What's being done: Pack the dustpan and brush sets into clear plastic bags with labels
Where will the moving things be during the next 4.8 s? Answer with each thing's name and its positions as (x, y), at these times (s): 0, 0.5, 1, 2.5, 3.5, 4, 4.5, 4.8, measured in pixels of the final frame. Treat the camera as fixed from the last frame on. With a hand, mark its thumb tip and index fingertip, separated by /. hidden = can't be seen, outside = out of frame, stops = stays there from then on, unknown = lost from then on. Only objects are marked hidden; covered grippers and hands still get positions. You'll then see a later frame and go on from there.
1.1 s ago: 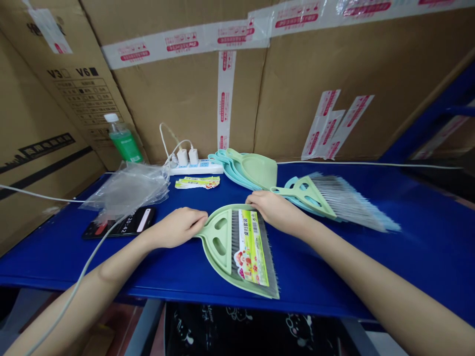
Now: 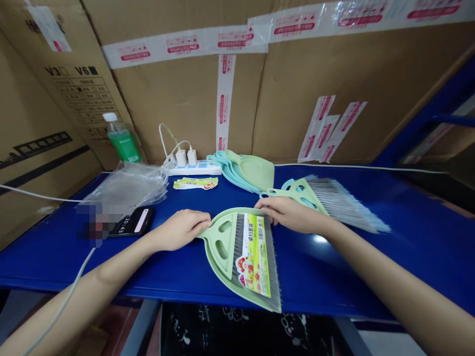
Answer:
green dustpan and brush set with label: (239, 251) (239, 240) (239, 237) (242, 239) (242, 238) (242, 239) (245, 236) (253, 234)
clear plastic bag: hidden hidden hidden hidden hidden hidden (140, 196) (162, 199)
left hand: (213, 222)/(201, 235) (211, 218)/(200, 230) (210, 217)/(200, 229) (215, 225)/(204, 234) (206, 212)/(199, 227) (163, 190)/(165, 191) (166, 201)/(171, 202) (184, 219)/(189, 225)
right hand: (262, 206)/(258, 218) (255, 216)/(255, 204) (253, 227)/(250, 214) (253, 213)/(254, 188) (253, 214)/(249, 190) (252, 215)/(247, 194) (252, 214)/(246, 195) (259, 212)/(252, 193)

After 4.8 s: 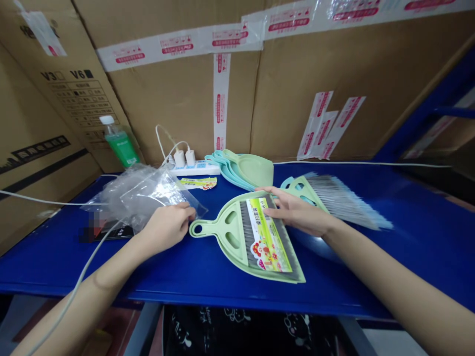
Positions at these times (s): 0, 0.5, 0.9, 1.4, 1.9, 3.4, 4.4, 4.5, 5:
green dustpan and brush set with label: (252, 233) (261, 219) (254, 218) (253, 223) (257, 227) (241, 229) (241, 230) (239, 229) (227, 226)
clear plastic bag: (160, 201) (169, 211) (179, 217) (180, 224) (183, 223) (199, 224) (212, 228) stops
left hand: (182, 220)/(188, 226) (183, 240)/(187, 247) (208, 244)/(220, 232) (210, 246)/(217, 248) (190, 227)/(197, 229) (173, 199)/(174, 205) (189, 214)/(189, 221) (187, 214)/(187, 220) (175, 209)/(178, 216)
right hand: (258, 211)/(251, 192) (268, 202)/(262, 180) (265, 200)/(261, 181) (262, 205)/(259, 186) (265, 207)/(258, 186) (255, 208)/(253, 194) (254, 204)/(253, 191) (253, 205)/(252, 189) (248, 215)/(245, 207)

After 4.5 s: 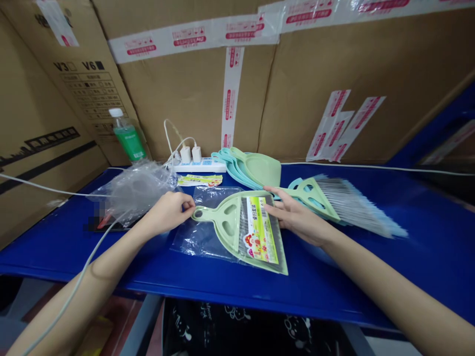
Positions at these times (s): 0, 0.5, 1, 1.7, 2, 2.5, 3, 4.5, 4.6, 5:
green dustpan and brush set with label: (244, 227) (232, 224) (221, 222) (211, 221) (212, 221) (212, 221) (211, 222) (212, 228) stops
clear plastic bag: (217, 225) (218, 226) (221, 227) (220, 228) (220, 228) (220, 227) (220, 227) (218, 236) (218, 238) (220, 245)
left hand: (192, 210)/(192, 216) (180, 204)/(182, 211) (172, 200)/(172, 206) (170, 196)/(171, 199) (180, 204)/(185, 205) (175, 206)/(184, 209) (171, 207)/(180, 213) (170, 206)/(185, 209) (171, 206)/(185, 209) (180, 205)/(193, 204)
right hand: (259, 204)/(259, 188) (254, 214)/(251, 205) (255, 217)/(253, 207) (256, 218)/(251, 206) (251, 220)/(239, 216) (246, 225)/(227, 212) (248, 225)/(226, 216) (262, 213)/(259, 209) (261, 214)/(257, 209) (268, 220)/(253, 214)

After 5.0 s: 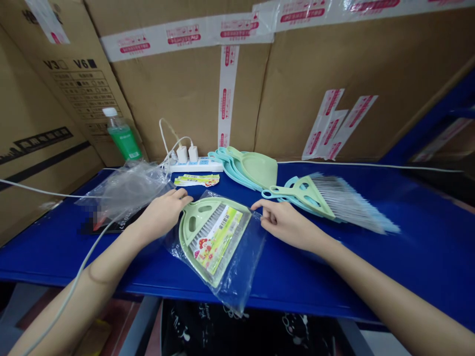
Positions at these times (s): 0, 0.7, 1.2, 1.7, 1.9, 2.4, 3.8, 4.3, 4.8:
green dustpan and brush set with label: (211, 231) (215, 226) (217, 227) (219, 225) (221, 225) (224, 223) (229, 219) stops
clear plastic bag: (217, 244) (222, 243) (222, 242) (224, 240) (226, 239) (227, 236) (231, 229) stops
left hand: (177, 206)/(190, 204) (190, 209)/(203, 200) (191, 209)/(185, 214) (196, 210)/(191, 217) (196, 210)/(193, 215) (199, 214)/(199, 212) (215, 240)/(217, 240) (218, 235)/(214, 238) (210, 240)/(211, 243)
right hand: (264, 219)/(250, 213) (263, 229)/(253, 224) (259, 217)/(248, 215) (257, 226)/(241, 209) (260, 230)/(242, 209) (263, 239)/(242, 206) (257, 243)/(263, 241) (243, 239)/(243, 241) (250, 236)/(250, 246)

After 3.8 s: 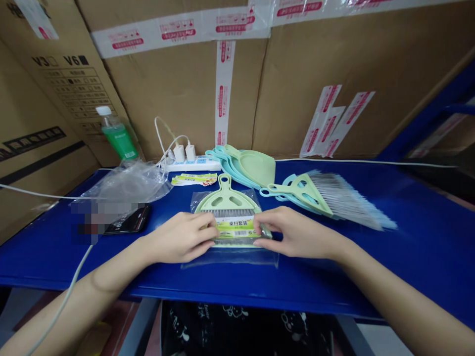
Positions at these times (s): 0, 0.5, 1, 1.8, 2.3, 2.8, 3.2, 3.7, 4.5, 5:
clear plastic bag: (229, 228) (229, 229) (229, 230) (229, 231) (229, 230) (229, 231) (230, 230) (228, 222) stops
left hand: (213, 240)/(216, 240) (216, 236)/(212, 238) (208, 240)/(209, 243) (192, 246)/(196, 253) (183, 246)/(193, 255) (178, 251)/(198, 257) (186, 248)/(185, 257) (202, 252)/(196, 253) (209, 233)/(200, 244) (209, 226)/(202, 232)
right hand: (255, 242)/(261, 240) (241, 239)/(242, 240) (248, 236)/(248, 245) (274, 247)/(264, 254) (281, 244)/(263, 251) (290, 251)/(269, 256) (289, 251)/(263, 251) (264, 248)/(263, 250) (254, 228)/(258, 236) (253, 224)/(257, 231)

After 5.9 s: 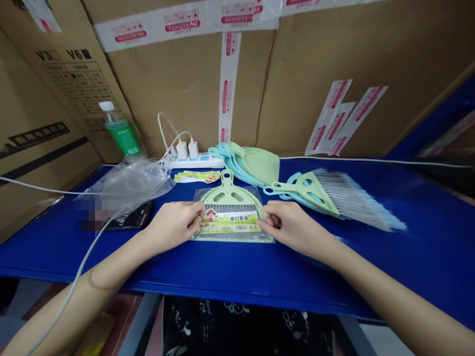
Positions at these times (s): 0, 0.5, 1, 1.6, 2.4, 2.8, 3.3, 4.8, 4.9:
left hand: (194, 219)/(199, 222) (195, 223)/(222, 228) (200, 223)/(227, 227) (191, 219)/(210, 228) (198, 219)/(193, 227) (198, 219)/(192, 227) (197, 220)/(192, 227) (192, 219)/(195, 222) (193, 219)/(194, 223)
right hand: (259, 221)/(278, 225) (267, 223)/(269, 226) (259, 225)/(230, 225) (270, 219)/(252, 230) (262, 226)/(270, 231) (267, 226)/(269, 227) stops

